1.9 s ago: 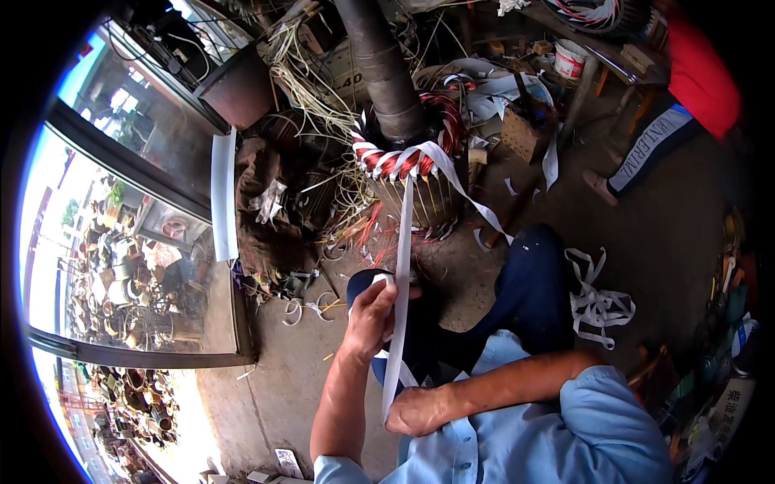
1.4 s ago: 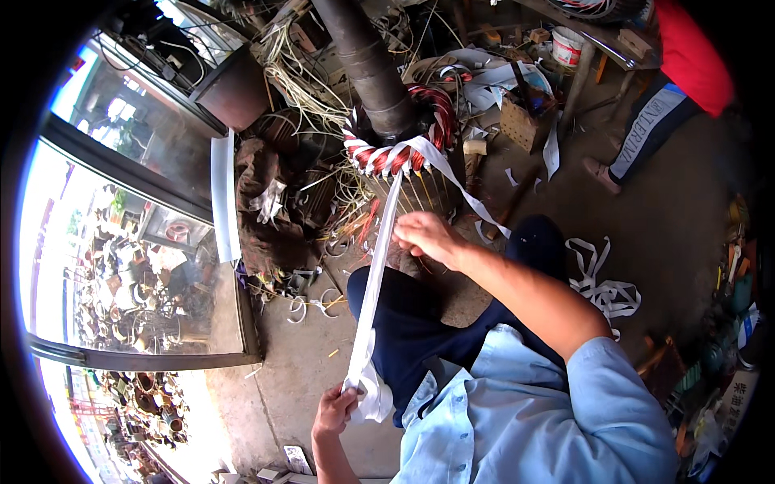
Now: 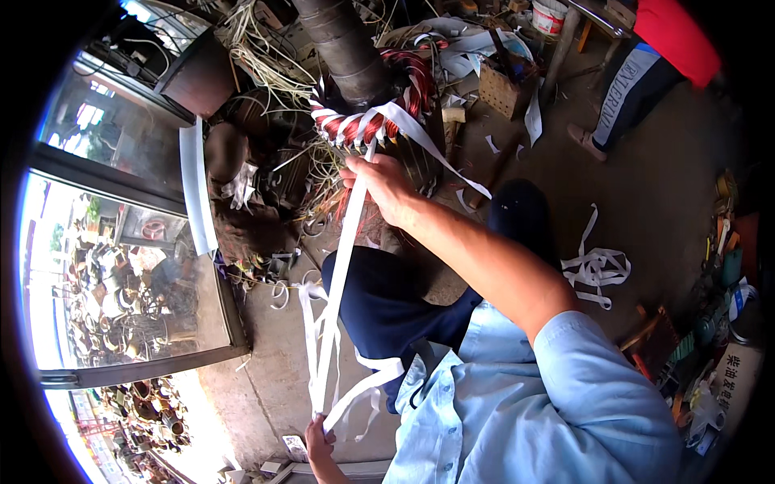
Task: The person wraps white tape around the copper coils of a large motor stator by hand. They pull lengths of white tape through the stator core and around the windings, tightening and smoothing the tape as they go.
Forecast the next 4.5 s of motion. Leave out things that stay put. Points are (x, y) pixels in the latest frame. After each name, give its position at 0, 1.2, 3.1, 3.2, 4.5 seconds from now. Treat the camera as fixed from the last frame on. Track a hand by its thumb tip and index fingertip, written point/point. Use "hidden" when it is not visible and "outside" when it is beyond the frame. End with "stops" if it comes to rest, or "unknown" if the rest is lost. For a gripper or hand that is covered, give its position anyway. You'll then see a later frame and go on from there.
long white cloth tape: (337, 284) (331, 314) (371, 243) (369, 228) (348, 243)
left hand: (319, 417)/(325, 420) (317, 431)/(321, 432) (368, 235)/(374, 246) (366, 234)/(371, 245) (357, 257)/(363, 258)
right hand: (350, 162)/(349, 170) (358, 159)/(356, 167) (390, 402)/(392, 399) (391, 394)/(393, 391) (393, 348)/(394, 342)

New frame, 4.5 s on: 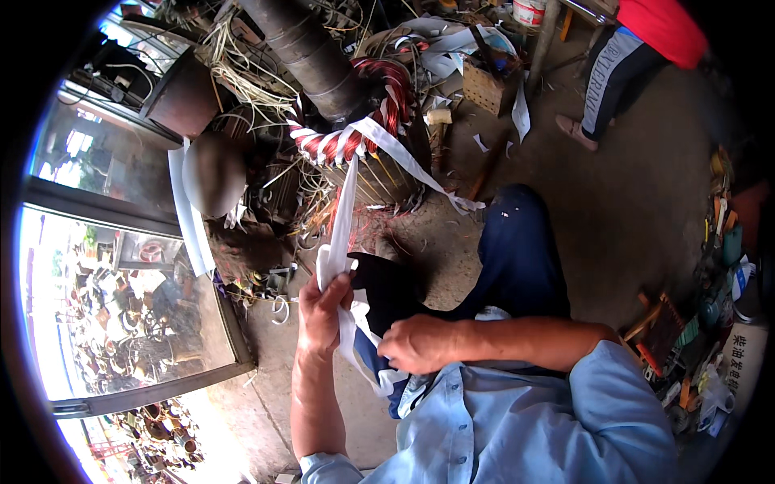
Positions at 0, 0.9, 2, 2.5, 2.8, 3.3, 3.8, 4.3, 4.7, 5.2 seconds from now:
long white cloth tape: (338, 260) (364, 305) (338, 272) (321, 261) (311, 255) (274, 187) (271, 222) (340, 325) (367, 337) (364, 328)
left hand: (347, 275)/(353, 274) (329, 321)/(342, 315) (367, 271)/(372, 280) (344, 264)/(347, 266) (351, 258)/(351, 261) (245, 127)/(254, 141) (225, 218)/(228, 232) (439, 358)/(421, 342) (338, 150)/(318, 142) (356, 152)/(364, 155)
right hand: (391, 360)/(392, 353) (371, 286)/(369, 284) (405, 157)/(397, 138) (364, 101)/(349, 100) (312, 95)/(301, 103) (331, 157)/(338, 155) (321, 126)/(338, 139) (321, 122)/(333, 139) (323, 121)/(338, 136) (339, 117)/(337, 123)

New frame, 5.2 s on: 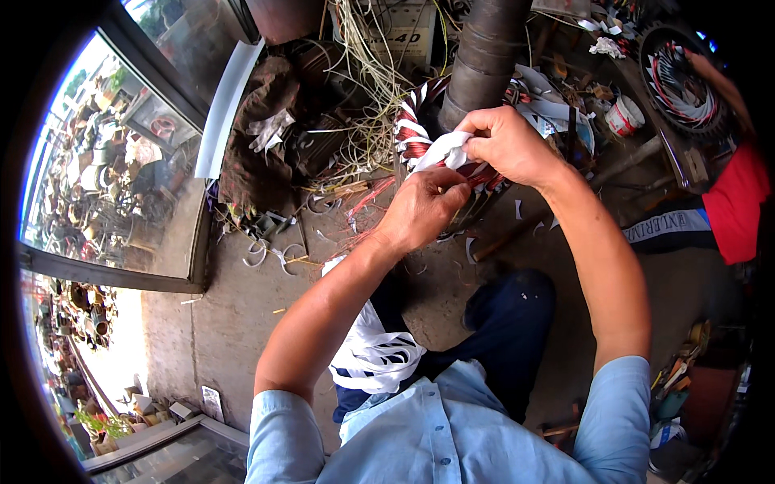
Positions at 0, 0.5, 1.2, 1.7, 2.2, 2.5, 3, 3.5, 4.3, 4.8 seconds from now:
left hand: (458, 183)/(458, 187) (445, 145)/(451, 144) (458, 160)/(455, 157) (451, 175)/(452, 158) (443, 138)/(440, 134) (397, 137)/(390, 138) (445, 102)/(438, 121) (452, 106)/(449, 125) (318, 339)/(325, 330) (332, 345)/(332, 340)
right hand: (463, 141)/(456, 143) (462, 135)/(452, 133) (459, 142)/(457, 143) (460, 147)/(462, 143) (477, 139)/(466, 133) (522, 143)/(518, 143) (505, 115)/(498, 135) (538, 143)/(523, 142) (474, 326)/(473, 321) (430, 369)/(427, 364)

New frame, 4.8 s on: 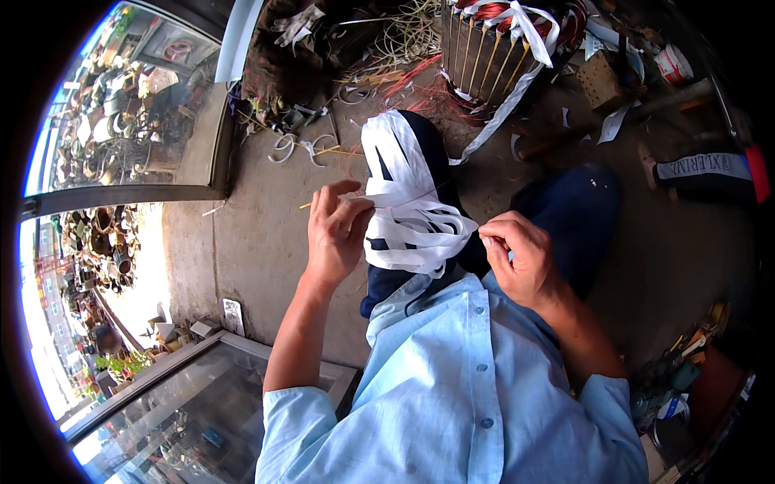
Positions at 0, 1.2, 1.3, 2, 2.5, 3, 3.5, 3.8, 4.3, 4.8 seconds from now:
long white cloth tape: (409, 220) (463, 238) (463, 236) (452, 211) (446, 174) (442, 212) (418, 204) (411, 179) (413, 164) (410, 180)
thin copper wire needle: (361, 198) (550, 153) (549, 144) (534, 112) outside (538, 4) (501, 19) (478, 30) (310, 165) hidden
left hand: (368, 210)/(368, 202) (493, 171)/(516, 139) (480, 150)/(500, 119) (466, 125)/(472, 105) (450, 101)/(446, 95) (446, 108)/(449, 102) (461, 59)/(475, 32) (472, 46)/(471, 35) (232, 153)/(259, 169) (118, 335)/(127, 329)
right hand: (487, 238)/(486, 229) (588, 193)/(583, 190) (592, 184)/(589, 172) (588, 149)/(607, 135) (602, 26)/(610, 17) outside/(574, 1) (520, 4)/(525, 7) outside (668, 33)/(652, 22) (421, 53)/(430, 50)

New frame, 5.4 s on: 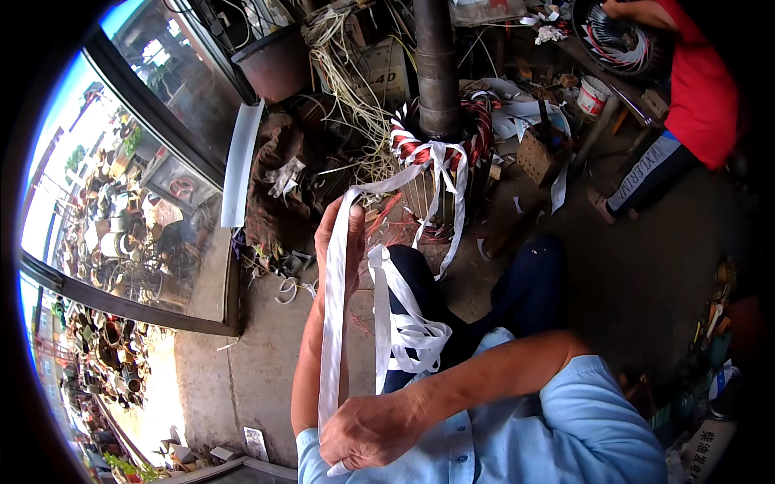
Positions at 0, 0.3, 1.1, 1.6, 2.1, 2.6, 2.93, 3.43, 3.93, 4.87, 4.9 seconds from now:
long white cloth tape: (387, 290) (386, 305) (391, 290) (368, 279) (373, 291) (327, 283) (341, 289) (390, 264) (343, 300) (390, 254) (386, 254)
left hand: (357, 209)/(365, 205) (326, 250)/(333, 234) (382, 225)/(389, 233) (252, 451)/(259, 455) (342, 277)/(355, 285) (254, 363)/(262, 369) (229, 457)/(235, 458) (398, 223)/(409, 234) (290, 401)/(294, 405) (409, 190)/(415, 199) (400, 200)/(405, 208)
right hand: (343, 464)/(352, 456) (343, 455)/(354, 444) (379, 380)/(368, 370) (394, 209)/(390, 187) (345, 427)/(346, 424) (374, 255)/(365, 223) (374, 217)/(373, 200) (362, 416)/(356, 413) (396, 219)/(395, 188) (368, 420)/(356, 417) (369, 412)/(354, 408)

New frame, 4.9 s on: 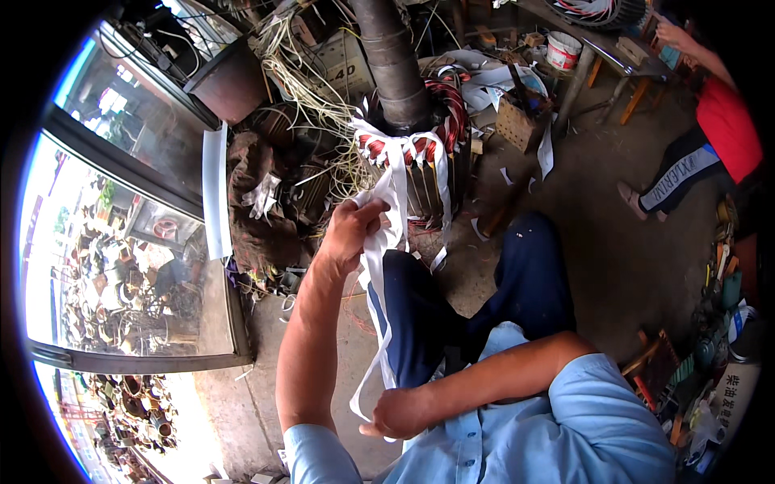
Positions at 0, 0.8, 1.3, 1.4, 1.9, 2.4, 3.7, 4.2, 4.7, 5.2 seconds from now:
long white cloth tape: (375, 266) (364, 306) (387, 272) (381, 263) (352, 326) (356, 313) (365, 240) (346, 350) (382, 320) (400, 307)
left hand: (379, 205)/(387, 213) (300, 454)/(304, 457) (384, 191)/(397, 201) (380, 197)/(388, 205) (322, 410)/(326, 411) (317, 272)/(331, 277) (331, 256)/(332, 255) (324, 460)/(324, 461) (335, 447)/(336, 447) (288, 352)/(291, 353)
right hand: (392, 427)/(376, 425) (363, 265)/(354, 248) (394, 454)/(386, 453) (392, 439)/(376, 437) (375, 232)/(371, 200) (360, 311)/(356, 302) (412, 254)/(415, 246) (389, 254)/(394, 225) (368, 255)/(366, 253) (481, 226)/(460, 227)

